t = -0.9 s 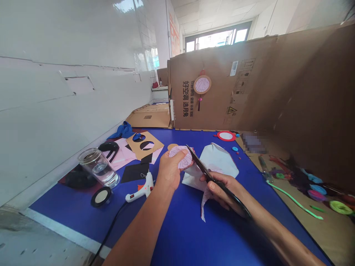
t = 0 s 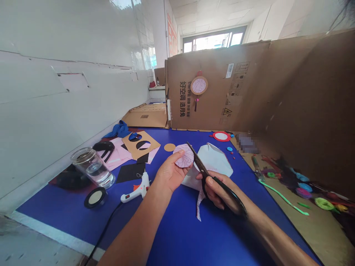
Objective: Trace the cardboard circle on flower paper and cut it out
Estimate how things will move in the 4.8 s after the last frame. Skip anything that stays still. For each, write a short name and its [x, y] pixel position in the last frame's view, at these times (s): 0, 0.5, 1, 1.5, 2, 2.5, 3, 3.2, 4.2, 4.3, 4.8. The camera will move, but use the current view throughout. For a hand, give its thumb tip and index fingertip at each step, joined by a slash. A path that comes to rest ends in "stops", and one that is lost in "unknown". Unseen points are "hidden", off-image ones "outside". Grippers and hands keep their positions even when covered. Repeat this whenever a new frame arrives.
pink flower paper circle: [184, 156] [181, 153] [178, 153] [180, 154] [181, 155] [181, 155] [180, 154] [180, 154] [177, 154] stops

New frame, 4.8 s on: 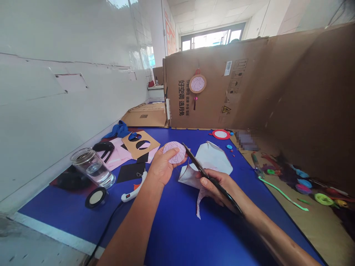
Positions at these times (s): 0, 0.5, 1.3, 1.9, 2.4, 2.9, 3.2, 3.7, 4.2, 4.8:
black scissors: [208, 178] [207, 179] [207, 178] [206, 178] [207, 178] [208, 178] [207, 180] [211, 177] [227, 196] [227, 196]
pink flower paper circle: [175, 152] [174, 153] [176, 153] [177, 154] [177, 155] [175, 153] [173, 150] [189, 157] [208, 176] [206, 172]
left hand: [181, 148]/[178, 145] [181, 149]/[178, 146] [182, 150]/[179, 147] [182, 150]/[179, 147] [182, 151]/[179, 146] [179, 150]/[180, 146] [175, 147]/[177, 144] [191, 155]/[194, 151] [216, 178]/[212, 167] [210, 174]/[207, 171]
right hand: [199, 178]/[198, 184] [198, 178]/[199, 186] [200, 177]/[195, 182] [200, 177]/[196, 184] [200, 176]/[199, 186] [199, 174]/[200, 187] [199, 180]/[201, 181] [215, 175]/[212, 169] [208, 174]/[211, 175] [207, 170]/[210, 169]

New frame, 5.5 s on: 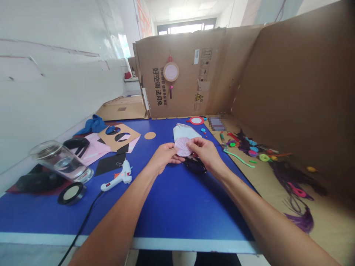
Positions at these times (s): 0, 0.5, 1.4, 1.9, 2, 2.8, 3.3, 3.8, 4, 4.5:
black scissors: [194, 165] [194, 165] [194, 165] [194, 165] [194, 165] [189, 158] [184, 153] [188, 146] [202, 144] [195, 151]
pink flower paper circle: [184, 147] [184, 150] [181, 154] [184, 149] [195, 140] [168, 148] [160, 142] [156, 141] [156, 142] [180, 166]
white-backed flower paper sheet: [186, 133] [186, 133] [186, 133] [186, 133] [186, 133] [186, 133] [186, 133] [186, 133] [183, 140] [168, 139]
left hand: [183, 148]/[182, 149] [184, 154]/[184, 155] [184, 148]/[180, 150] [180, 149]/[177, 150] [175, 145]/[172, 146] [172, 143]/[167, 145] [159, 137]/[155, 139] [155, 137]/[151, 139] [155, 137]/[150, 139] [185, 162]/[178, 160]
right hand: [185, 143]/[188, 147] [184, 144]/[188, 149] [180, 148]/[184, 152] [186, 142]/[189, 147] [196, 134]/[198, 139] [193, 164]/[191, 155] [189, 160]/[185, 151] [189, 156]/[185, 144] [205, 153]/[201, 143] [204, 159]/[196, 150]

